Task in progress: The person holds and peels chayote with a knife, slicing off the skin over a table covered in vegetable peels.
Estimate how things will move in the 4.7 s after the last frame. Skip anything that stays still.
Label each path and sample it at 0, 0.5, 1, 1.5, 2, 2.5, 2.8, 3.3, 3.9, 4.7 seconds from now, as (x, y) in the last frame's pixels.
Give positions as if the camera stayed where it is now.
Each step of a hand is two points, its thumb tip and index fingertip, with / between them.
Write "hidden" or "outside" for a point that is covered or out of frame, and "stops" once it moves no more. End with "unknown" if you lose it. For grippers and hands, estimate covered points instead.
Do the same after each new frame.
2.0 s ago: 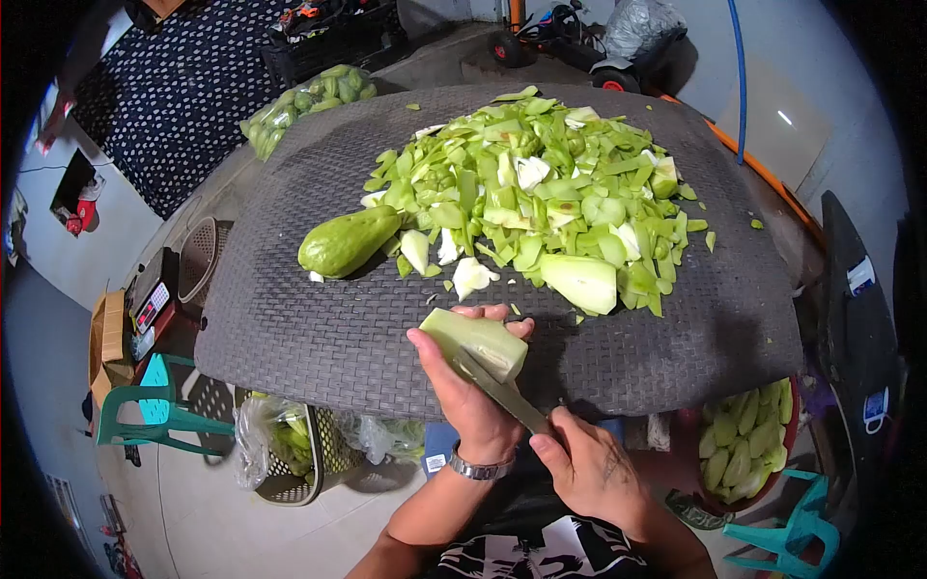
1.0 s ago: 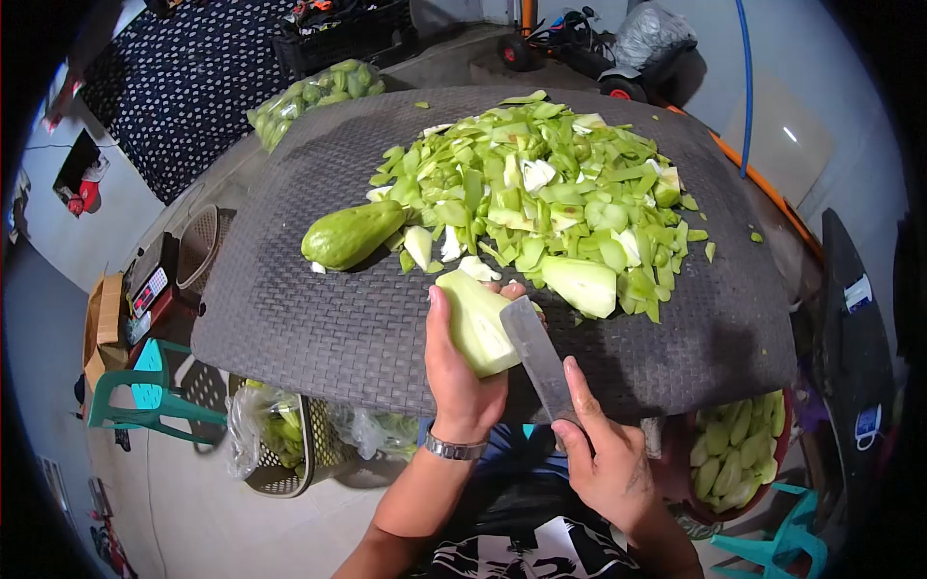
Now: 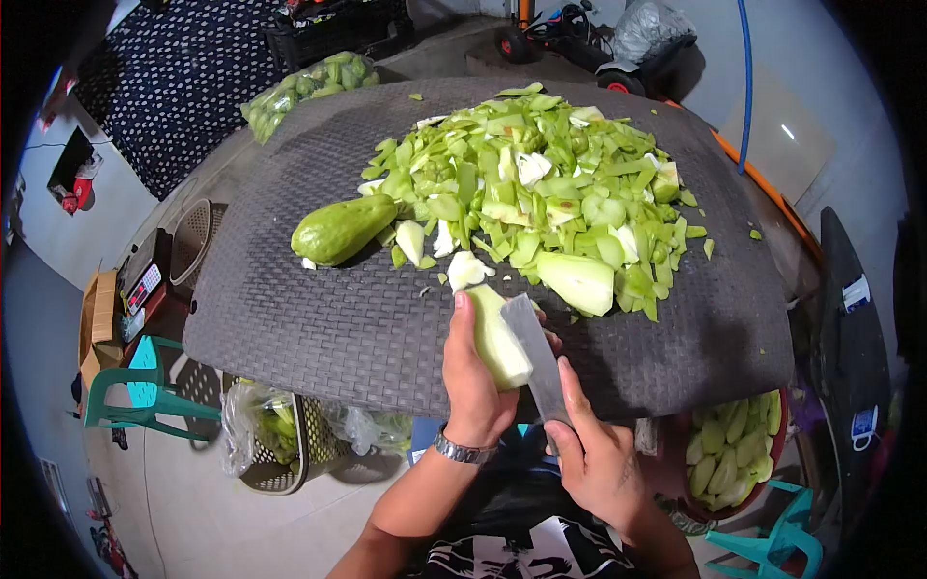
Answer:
kitchen knife: (545, 376) (549, 377) (550, 382) (557, 384) (563, 363) (620, 331) (627, 327) (626, 332) (558, 358) (546, 376)
peeled chayote half: (495, 337) (502, 336) (495, 320) (496, 308) (498, 307) (495, 298) (503, 298) (516, 296) (506, 294) (482, 308)
left hand: (455, 295)/(512, 303) (459, 290)/(513, 303) (455, 273)/(507, 285) (471, 260)/(514, 279) (469, 270)/(500, 270) (503, 321)/(507, 273) (492, 258)/(509, 264) (509, 291)/(533, 271) (468, 262)/(503, 256) (438, 287)/(476, 267)
right hand: (555, 431)/(565, 362) (559, 421)/(570, 358) (563, 420)/(566, 358) (564, 412)/(558, 353) (580, 371)/(555, 333) (624, 358)/(623, 303) (633, 357)/(633, 299) (630, 359)/(618, 320) (580, 410)/(572, 358) (560, 420)/(560, 363)

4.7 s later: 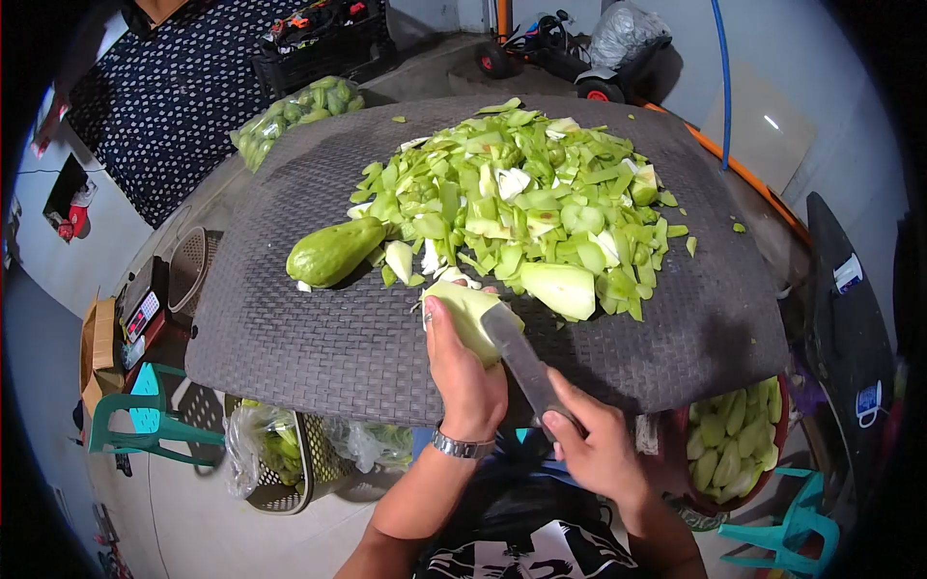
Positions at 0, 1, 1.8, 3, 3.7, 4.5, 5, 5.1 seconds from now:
kitchen knife: (533, 379) (547, 386) (738, 369) (727, 384) (720, 377) (689, 343) (576, 326) (549, 341)
peeled chayote half: (468, 318) (502, 320) (655, 424) hidden hidden hidden hidden hidden
peeled chayote half: (561, 289) (561, 289) (561, 289) (561, 289) (561, 289) (578, 298) (558, 300) (555, 313)
left hand: (425, 302)/(461, 281) (461, 293)/(508, 290) (645, 433)/(662, 400) (697, 534)/(722, 489) (664, 547)/(696, 497) (565, 311)/(579, 267) (573, 346)/(560, 297) (555, 358)/(541, 307)
right hand: (551, 421)/(545, 366) (560, 424)/(547, 382) (733, 408)/(725, 374) (726, 401)/(712, 381) (715, 395)/(705, 376) (674, 378)/(648, 385) (569, 374)/(613, 278) (549, 382)/(583, 290)

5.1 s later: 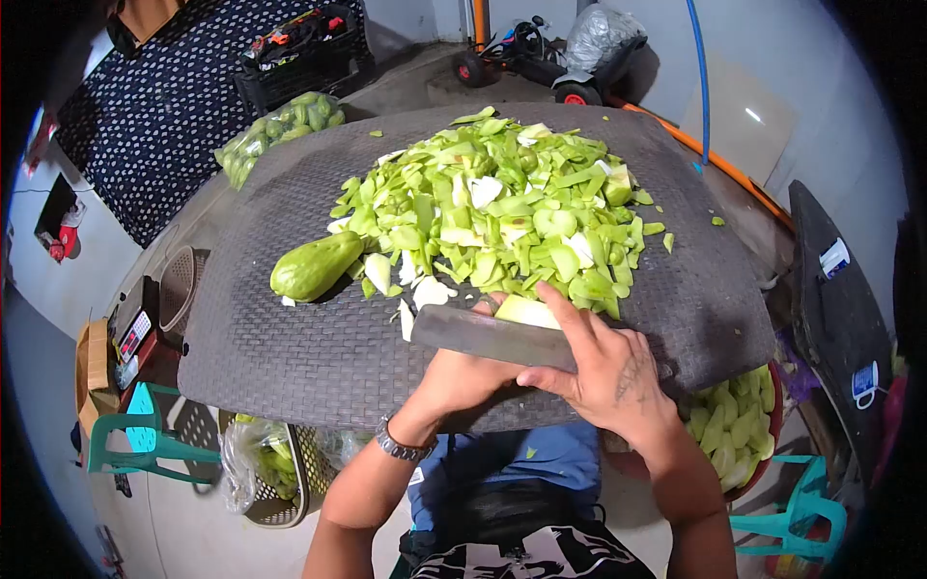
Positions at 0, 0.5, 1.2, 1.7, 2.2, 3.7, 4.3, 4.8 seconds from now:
kitchen knife: (519, 343) (510, 349) (558, 262) (518, 321) (506, 406) (538, 380) (529, 383) (557, 320)
peeled chayote half: (527, 316) (523, 326) (492, 340) (465, 328) (442, 319) (455, 325) (477, 334) (451, 321)
left hand: (530, 360)/(513, 310) (531, 361)/(515, 330) (502, 343)/(496, 319) (422, 297)/(473, 295) (379, 300)/(435, 286) (408, 291)/(458, 274) (439, 298)/(478, 283) (416, 295)/(452, 287)
right hand: (520, 383)/(550, 291) (518, 375)/(543, 311) (577, 258)/(568, 285) (515, 341)/(504, 386) (513, 436)/(544, 428) (551, 420)/(553, 357) (538, 427)/(541, 367) (563, 351)/(565, 298)

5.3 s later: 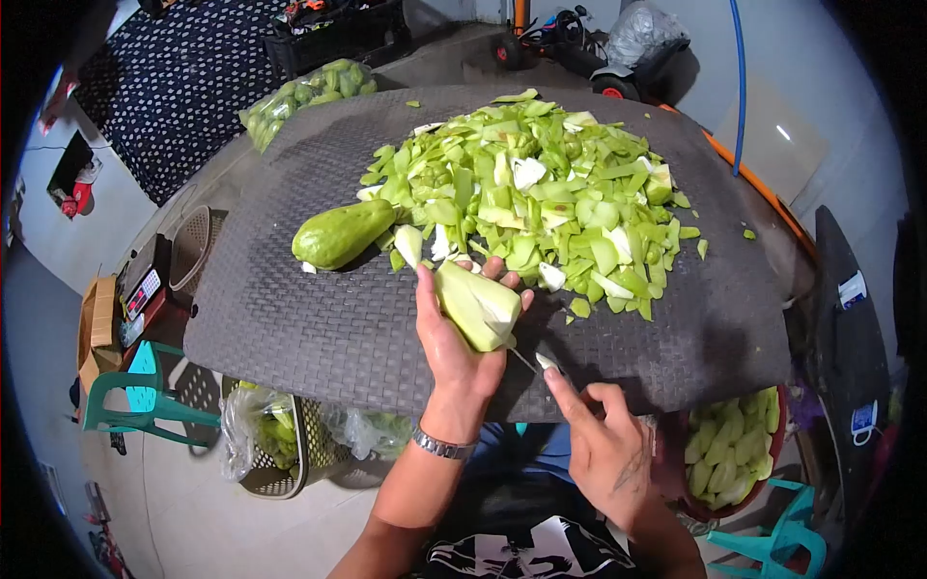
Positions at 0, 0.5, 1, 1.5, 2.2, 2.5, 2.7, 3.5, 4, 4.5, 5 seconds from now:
kitchen knife: (533, 368) (534, 377) (517, 366) (557, 366) (556, 380) (562, 385) (569, 373) (556, 380) (556, 379) (557, 377) (557, 364)
peeled chayote half: (477, 305) (477, 312) (467, 314) (483, 314) (504, 318) (510, 321) (506, 309) (509, 311) (504, 310) (499, 309) (489, 301)
left hand: (419, 268)/(468, 265) (414, 285)/(467, 274) (398, 303)/(454, 284) (425, 274)/(477, 267) (458, 273)/(519, 274) (472, 273)/(522, 281) (462, 263)/(507, 270) (468, 264)/(520, 270) (484, 261)/(494, 247) (488, 264)/(489, 245) (457, 260)/(489, 262)
right hand: (582, 429)/(550, 380) (578, 436)/(542, 385) (572, 417)/(538, 377) (578, 417)/(572, 366) (575, 426)/(578, 367) (573, 435)/(576, 379) (580, 421)/(571, 373) (569, 422)/(570, 372) (569, 415)/(563, 363) (570, 408)/(557, 360) (569, 398)/(566, 349)

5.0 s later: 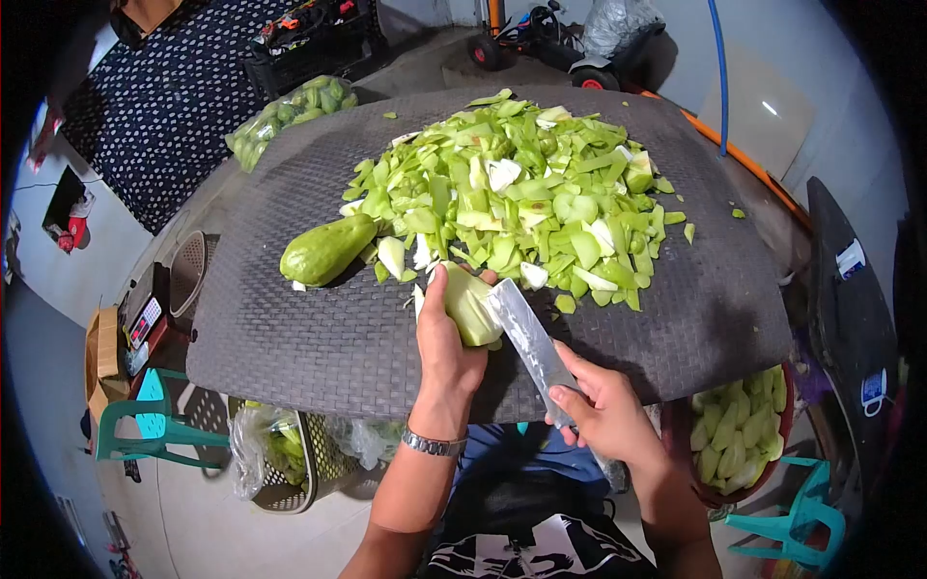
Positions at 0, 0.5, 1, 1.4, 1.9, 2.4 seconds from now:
kitchen knife: (542, 362) (535, 370) (626, 262) (745, 334) (769, 333) (698, 324)
peeled chayote half: (469, 305) (474, 304) (493, 361) (639, 477) hidden hidden
left hand: (434, 267)/(467, 267) (438, 259)/(481, 269) (498, 377)/(502, 321) (643, 483)/(651, 462) (718, 413)/(726, 417) (631, 409)/(634, 414)
right hand: (556, 395)/(550, 346) (555, 403)/(532, 363) (644, 299)/(644, 249) (741, 367)/(753, 337) (762, 364)/(778, 338) (695, 343)/(699, 316)

